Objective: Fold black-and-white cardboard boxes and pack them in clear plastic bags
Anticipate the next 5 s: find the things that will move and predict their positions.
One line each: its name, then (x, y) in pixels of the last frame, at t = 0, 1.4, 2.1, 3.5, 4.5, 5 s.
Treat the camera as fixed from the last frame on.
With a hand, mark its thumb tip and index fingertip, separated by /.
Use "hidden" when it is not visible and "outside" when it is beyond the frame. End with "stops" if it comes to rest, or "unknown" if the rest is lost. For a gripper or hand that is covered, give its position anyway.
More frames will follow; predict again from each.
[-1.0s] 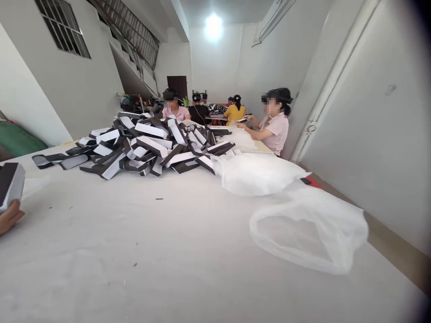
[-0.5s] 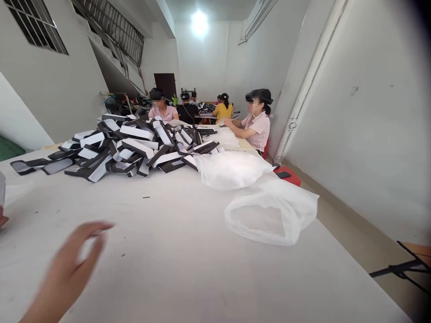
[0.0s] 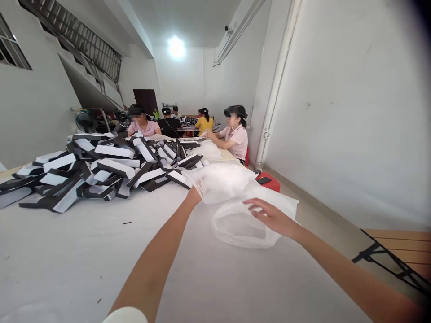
clear plastic bag: hidden (172, 234) (174, 222) (174, 221) stops
left hand: (212, 183)/(211, 178) (129, 230)/(138, 227) (125, 231)/(122, 246) (149, 242)/(154, 225) (133, 237)/(131, 228) (155, 249)/(161, 238)
right hand: (254, 209)/(243, 204) (195, 210)/(194, 216) (208, 202)/(208, 212) (183, 222)/(188, 237) (204, 207)/(203, 196) (191, 236)/(187, 235)

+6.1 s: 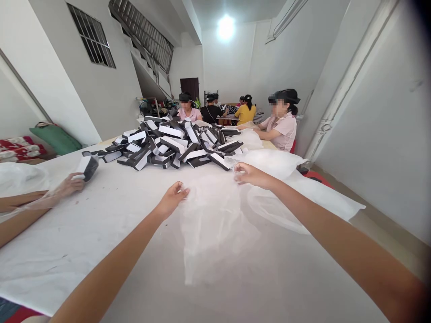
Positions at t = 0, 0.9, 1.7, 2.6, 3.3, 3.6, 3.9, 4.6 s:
clear plastic bag: (212, 220) (200, 223) (209, 211) stops
black-and-white cardboard box: hidden hidden hidden hidden hidden (168, 152) (159, 159) (115, 211)
left hand: (191, 190)/(184, 192) (178, 180)/(176, 180) (199, 212)/(202, 203) (197, 213)/(203, 203) (197, 213)/(203, 204) (198, 215)/(203, 204) stops
right hand: (235, 178)/(233, 173) (229, 266)/(215, 241) (215, 169)/(215, 160) (186, 159)/(189, 157) (197, 145)/(199, 144) (179, 156)/(182, 153) (179, 167)/(177, 163) (192, 158)/(195, 157)

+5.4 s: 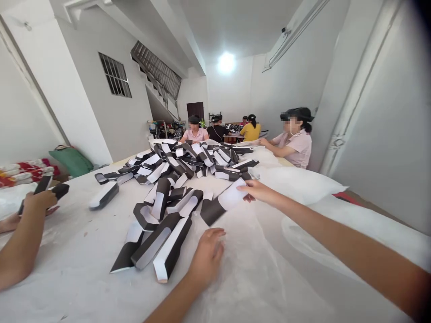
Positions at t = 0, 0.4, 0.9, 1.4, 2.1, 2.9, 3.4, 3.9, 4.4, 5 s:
black-and-white cardboard box: (224, 201) (240, 237) (251, 227) (259, 226) (267, 216) (262, 237) (266, 257) (267, 248) (245, 242) (245, 232)
black-and-white cardboard box: (205, 198) (205, 198) (205, 198) (210, 194) (226, 214) (236, 222) (252, 234) (253, 231) (239, 252) (235, 241)
left hand: (222, 239)/(226, 232) (222, 237)/(225, 241) (224, 234)/(225, 236) (215, 200)/(208, 192) (221, 226)/(212, 220) (232, 240)/(224, 226) (243, 261)/(253, 251) (262, 270)/(254, 237) (221, 224)/(222, 225) (231, 233)/(226, 223)
right hand: (237, 186)/(239, 192) (251, 216)/(249, 204) (262, 250)/(249, 225) (262, 245)/(258, 225) (272, 224)/(278, 214) (282, 217)/(272, 213) (281, 221)/(271, 222) (279, 217)/(270, 224) (269, 266)/(255, 241) (269, 259)/(253, 233)

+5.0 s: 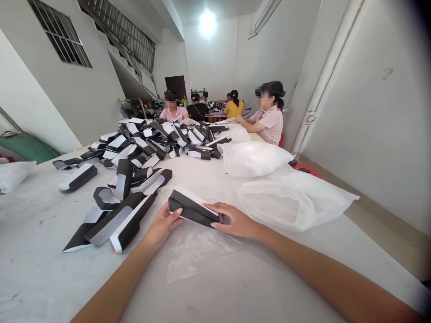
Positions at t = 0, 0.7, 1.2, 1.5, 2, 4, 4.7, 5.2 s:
clear plastic bag: (201, 244) (212, 220) (196, 205) (192, 202) (198, 210) (203, 210) (196, 223) (196, 223)
black-and-white cardboard box: (197, 205) (232, 177) (258, 247) (237, 235) (226, 243) hidden (204, 179) (204, 179)
black-and-white cardboard box: (192, 214) (240, 164) (246, 263) (231, 252) (223, 256) hidden (199, 185) (199, 185)
black-and-white cardboard box: (133, 223) (133, 223) (133, 223) (133, 223) (133, 223) (133, 223) (133, 224) (163, 207)
black-and-white cardboard box: (114, 218) (114, 218) (114, 218) (114, 218) (114, 218) (114, 218) (121, 210) (154, 189)
left hand: (182, 207)/(183, 200) (208, 249)/(217, 232) (187, 211)/(192, 207) (192, 218)/(196, 209) (200, 237)/(213, 228) (193, 225)/(194, 211) (143, 214)/(133, 210) (169, 212)/(165, 205)
right hand: (213, 224)/(203, 205) (253, 189)/(245, 171) (298, 290)/(279, 251) (268, 271)/(245, 237) (249, 261)/(233, 230) unknown

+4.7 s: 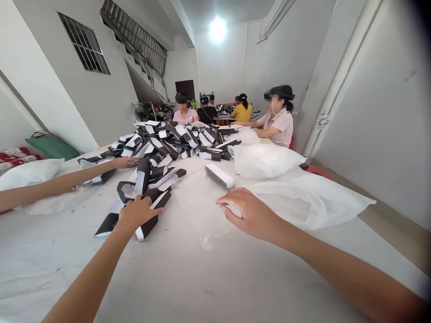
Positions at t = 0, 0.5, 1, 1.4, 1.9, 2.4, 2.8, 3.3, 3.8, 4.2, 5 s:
clear plastic bag: (212, 206) (212, 206) (212, 206) (212, 206) (212, 206) (212, 206) (212, 206) (212, 206) (212, 206) (226, 201) (224, 200)
black-and-white cardboard box: (153, 215) (184, 200) (217, 203) (221, 182) (227, 196) (219, 203) (209, 187) (213, 193) (243, 151) (276, 188) (231, 199)
black-and-white cardboard box: (143, 202) (175, 183) (200, 189) (194, 208) (197, 219) (204, 222) (196, 191) (200, 194) (253, 147) (266, 199) (223, 206)
left hand: (162, 207)/(152, 203) (187, 205)/(182, 199) (195, 195)/(202, 196) (198, 202)/(195, 192) (192, 207)/(196, 207) (202, 209)/(211, 198) (206, 206)/(208, 194) (211, 208)/(210, 196) (222, 229)/(221, 210) (227, 234)/(228, 217) (226, 229)/(238, 224)
right hand: (225, 206)/(215, 207) (228, 194)/(221, 176) (232, 187)/(230, 186) (242, 178)/(241, 173) (249, 196)/(238, 195) (242, 195)/(228, 198) (220, 207)/(217, 188) (217, 212)/(213, 194) (248, 170)/(256, 150) (290, 218)/(285, 188) (238, 226)/(232, 203)

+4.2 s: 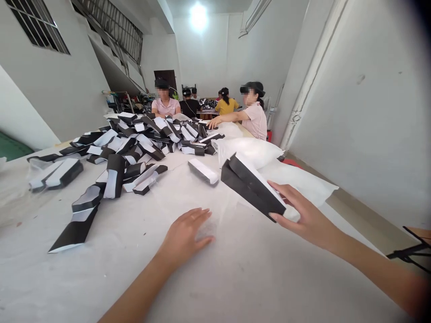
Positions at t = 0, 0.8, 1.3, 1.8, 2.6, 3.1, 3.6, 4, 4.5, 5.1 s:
clear plastic bag: (207, 199) (205, 199) (196, 194) (193, 197) (189, 203) stops
black-and-white cardboard box: (259, 182) (214, 196) (194, 178) (192, 171) (192, 171) (192, 171) (192, 171) (192, 171) hidden hidden
black-and-white cardboard box: (249, 194) (206, 203) (191, 182) (186, 179) (186, 179) (186, 179) (186, 179) hidden hidden hidden
black-and-white cardboard box: (150, 179) (150, 179) (150, 179) (150, 179) (154, 175) (143, 185) (138, 177) (189, 187) (184, 194) (178, 202)
black-and-white cardboard box: (114, 176) (114, 176) (114, 176) (114, 176) (114, 176) (102, 179) (129, 194) (197, 208) (206, 175) (197, 177)
left hand: (210, 233)/(212, 214) (209, 228)/(222, 221) (196, 224)/(195, 203) (175, 200)/(177, 194) (147, 186)/(143, 177) (133, 196)/(133, 188) (132, 204)/(126, 192) (178, 208)/(181, 202) unknown
right hand: (271, 211)/(266, 181) (222, 222)/(215, 199) (206, 196)/(201, 184) (208, 203)/(201, 199) (207, 202)/(202, 202) (208, 205)/(201, 204) (216, 186)/(203, 170) (203, 199)/(200, 192) (221, 176)/(212, 177) (207, 190)/(205, 175)

